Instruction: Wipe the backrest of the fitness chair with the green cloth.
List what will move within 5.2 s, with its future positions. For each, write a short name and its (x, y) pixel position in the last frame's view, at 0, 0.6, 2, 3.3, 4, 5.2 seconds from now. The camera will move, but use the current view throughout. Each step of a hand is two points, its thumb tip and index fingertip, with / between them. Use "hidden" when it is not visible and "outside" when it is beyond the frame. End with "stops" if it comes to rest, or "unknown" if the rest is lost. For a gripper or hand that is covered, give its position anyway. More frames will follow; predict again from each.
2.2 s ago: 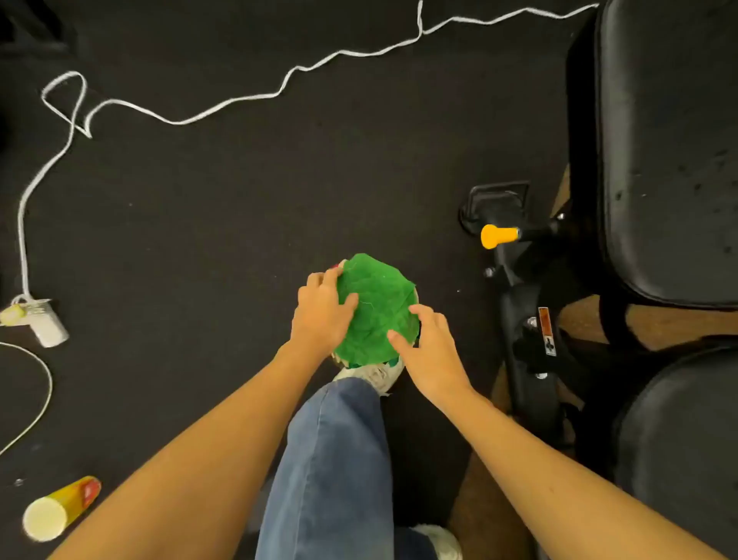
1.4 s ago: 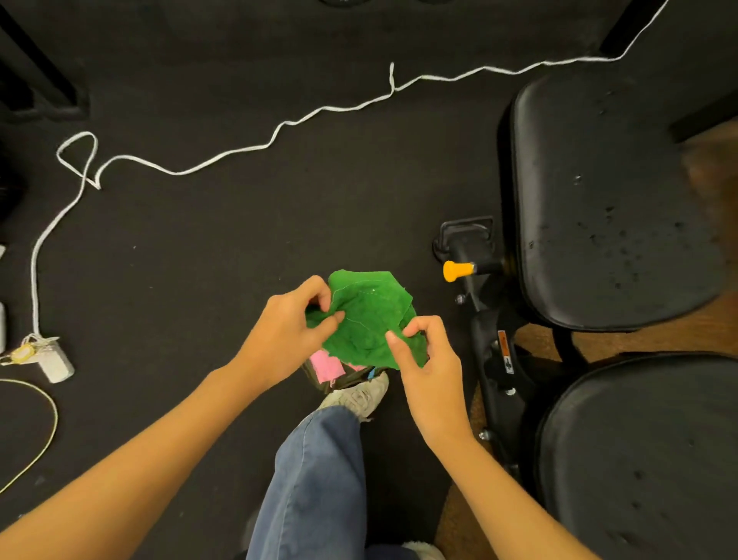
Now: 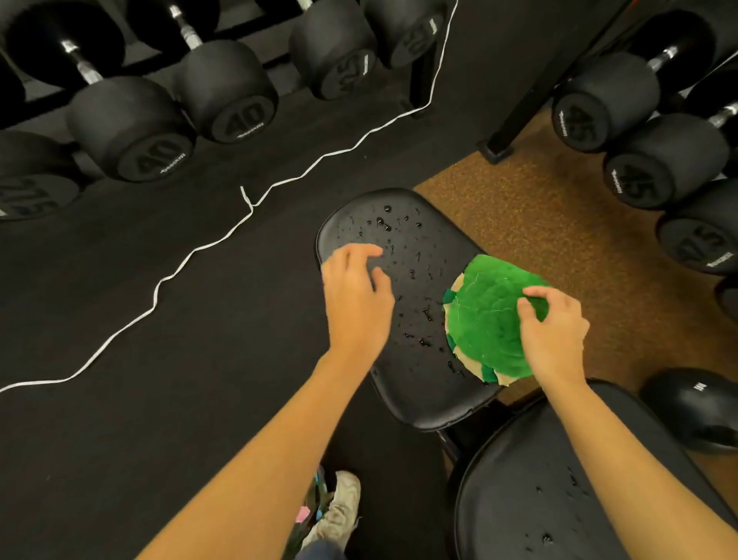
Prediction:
round green cloth: (496, 320) (507, 317) (508, 308) (469, 252) (509, 332) (478, 204)
left hand: (376, 269)/(381, 250) (359, 238)/(330, 219) stops
right hand: (526, 299)/(526, 290) (484, 297)/(508, 281) (493, 287)/(511, 275) (454, 212)/(454, 238) (508, 313)/(538, 304) (493, 172)/(476, 194)

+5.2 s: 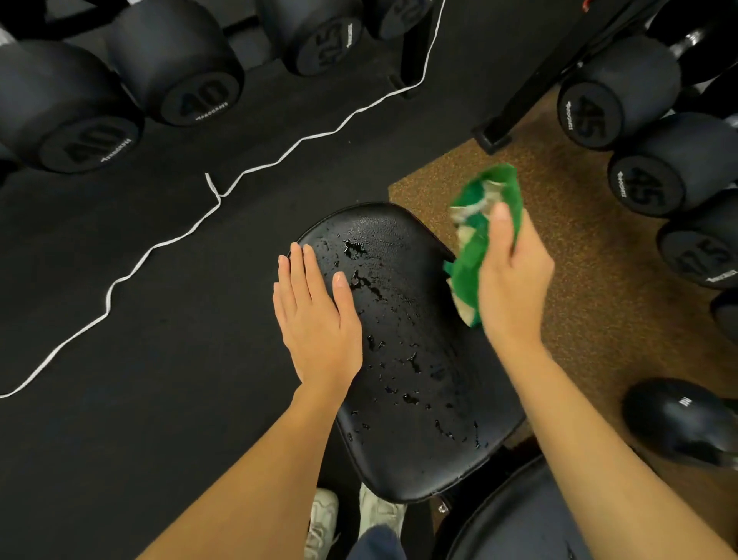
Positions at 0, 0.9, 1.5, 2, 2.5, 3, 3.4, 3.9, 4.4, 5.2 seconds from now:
round green cloth: (482, 242) (374, 236) (402, 254) (371, 239) (322, 298) (329, 254) (367, 246) (335, 223) (368, 231) (491, 347)
left hand: (334, 275)/(301, 246) (309, 278)/(286, 250) (293, 330)/(290, 301) (280, 325)/(271, 294) (307, 271)/(285, 231) (354, 241)/(331, 201) (421, 263)/(419, 236) (340, 201)/(342, 190) (420, 238)/(420, 208) (547, 382)/(546, 349)
right hand: (504, 207)/(479, 227) (329, 217)/(330, 201) (389, 210)/(407, 250) (310, 231)/(310, 210) (390, 223)/(355, 223) (508, 295)/(497, 295) (512, 294)/(493, 318) (545, 301)/(510, 304) (551, 344)/(531, 323) (597, 359)/(565, 339)

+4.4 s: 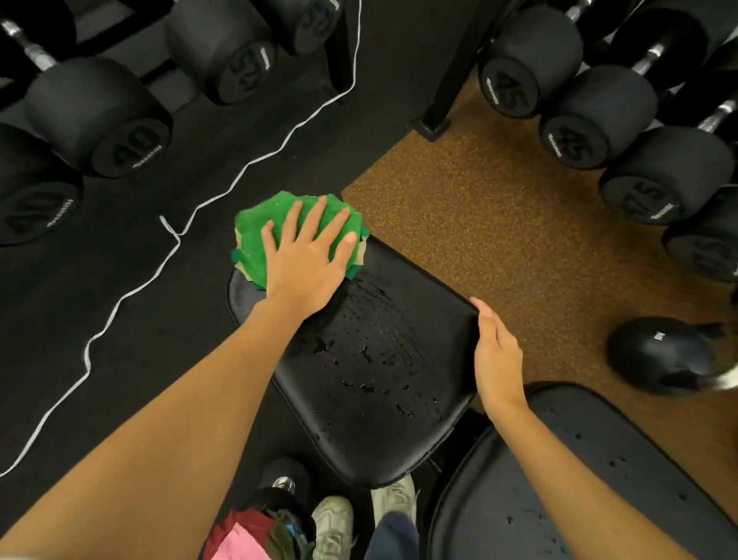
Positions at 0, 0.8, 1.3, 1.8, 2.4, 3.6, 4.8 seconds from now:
round green cloth: (300, 240) (435, 324) (444, 339) (380, 393) (456, 344) (413, 408) (298, 349)
left hand: (349, 237)/(346, 209) (487, 344)/(488, 315) (296, 334)/(275, 302) (278, 337)/(249, 302) (281, 343)/(255, 306) (275, 348)/(254, 307) (177, 335)/(170, 302)
right hand: (489, 309)/(472, 293) (528, 314)/(501, 302) (393, 331)/(428, 289) (347, 415)/(332, 375) (420, 350)/(426, 301) (390, 426)/(369, 390) (260, 362)/(243, 323)

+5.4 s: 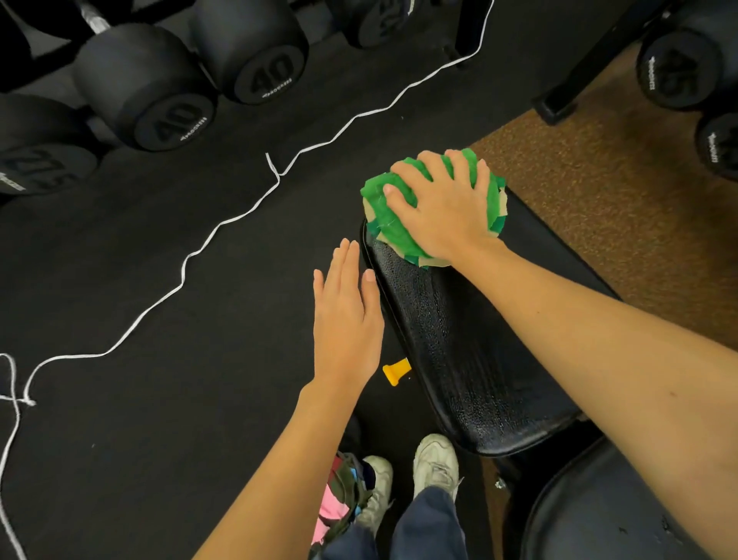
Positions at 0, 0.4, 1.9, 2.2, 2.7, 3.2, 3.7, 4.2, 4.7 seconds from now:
round green cloth: (435, 208) (483, 222) (437, 365) (476, 372) (561, 347) (463, 411) (539, 366) (530, 292) (450, 388)
left hand: (365, 270)/(351, 235) (362, 273)/(353, 242) (359, 265)/(361, 250) (367, 268)/(363, 251) (372, 278)/(362, 252) (390, 277)/(361, 251) (388, 282)/(356, 248) (381, 275)/(360, 249) (380, 269)/(367, 254)
right hand: (392, 189)/(397, 171) (464, 181)/(478, 165) (394, 374)/(379, 337) (441, 372)/(427, 330) (549, 327)/(574, 301) (436, 401)/(485, 383) (529, 340)/(569, 327) (500, 265)/(528, 241) (400, 399)/(400, 350)

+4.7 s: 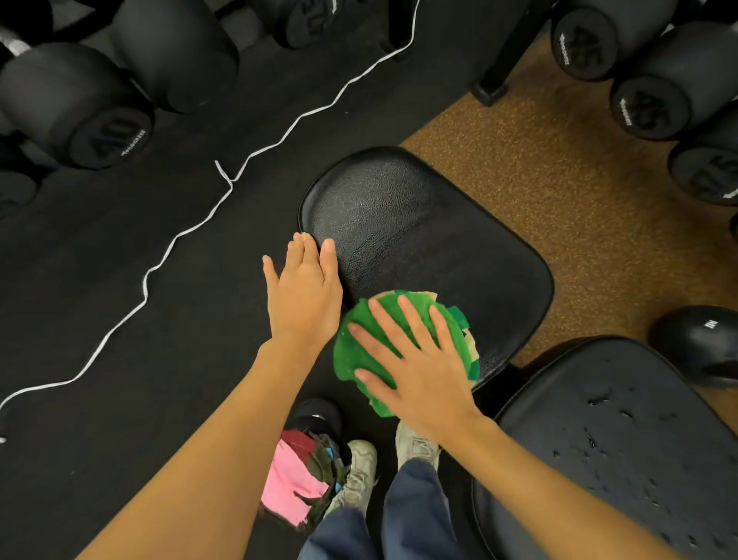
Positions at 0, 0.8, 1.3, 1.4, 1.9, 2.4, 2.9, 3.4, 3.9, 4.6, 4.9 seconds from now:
round green cloth: (406, 350) (505, 285) (487, 326) (510, 292) (419, 197) (345, 269) (421, 246) (497, 268) (399, 312) (502, 293) (481, 341)
left hand: (325, 248)/(316, 238) (320, 253)/(312, 237) (322, 251)/(309, 234) (324, 254)/(308, 235) (284, 241)/(273, 216) (246, 226)/(221, 203) (288, 237)/(278, 220) (320, 245)/(306, 229) (311, 240)/(312, 231) (319, 245)/(311, 231) (321, 248)/(311, 230)
right hand: (362, 367)/(357, 323) (498, 270)/(525, 251) (479, 308)/(511, 294) (512, 269)/(541, 262) (398, 171)/(414, 146) (295, 310)/(288, 271) (386, 259)/(376, 217) (463, 256)/(488, 227) (357, 319)/(360, 274) (471, 287)/(490, 252) (458, 333)/(504, 313)

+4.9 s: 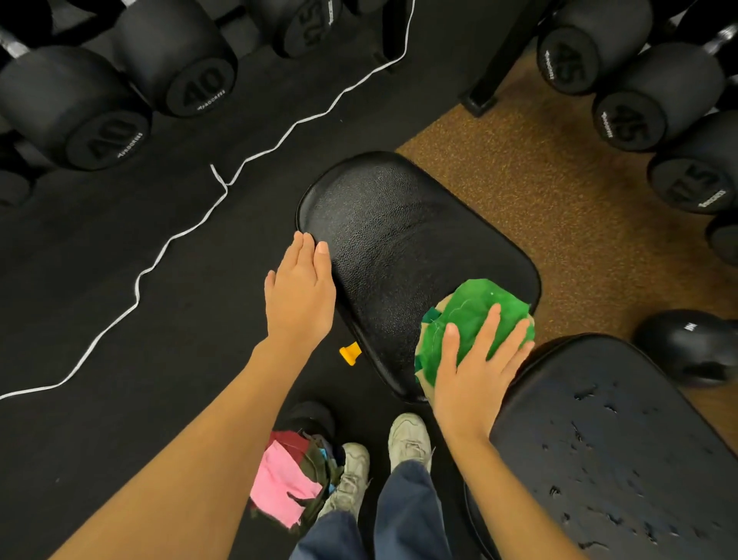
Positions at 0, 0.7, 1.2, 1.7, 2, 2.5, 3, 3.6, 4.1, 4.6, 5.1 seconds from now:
round green cloth: (473, 338) (443, 219) (342, 191) (430, 145) (362, 181) (362, 315) (369, 346) (374, 182) (425, 342) (464, 293) (454, 224)
left hand: (319, 247)/(309, 230) (284, 238)/(289, 222) (247, 234)/(246, 219) (267, 222)/(264, 208) (261, 237)/(276, 228) (287, 209)/(280, 199) (302, 211)/(309, 222) (283, 196)/(304, 206) (294, 196)/(304, 208) (296, 201)/(309, 211) (310, 212)/(308, 211)
right hand: (451, 330)/(494, 311) (410, 189)/(451, 181) (297, 169)/(303, 165) (417, 107)/(413, 98) (310, 185)/(304, 174) (343, 372)/(340, 363) (351, 338)/(380, 339) (342, 194)/(332, 155) (418, 394)/(379, 366) (454, 328)/(417, 308) (451, 217)/(446, 183)

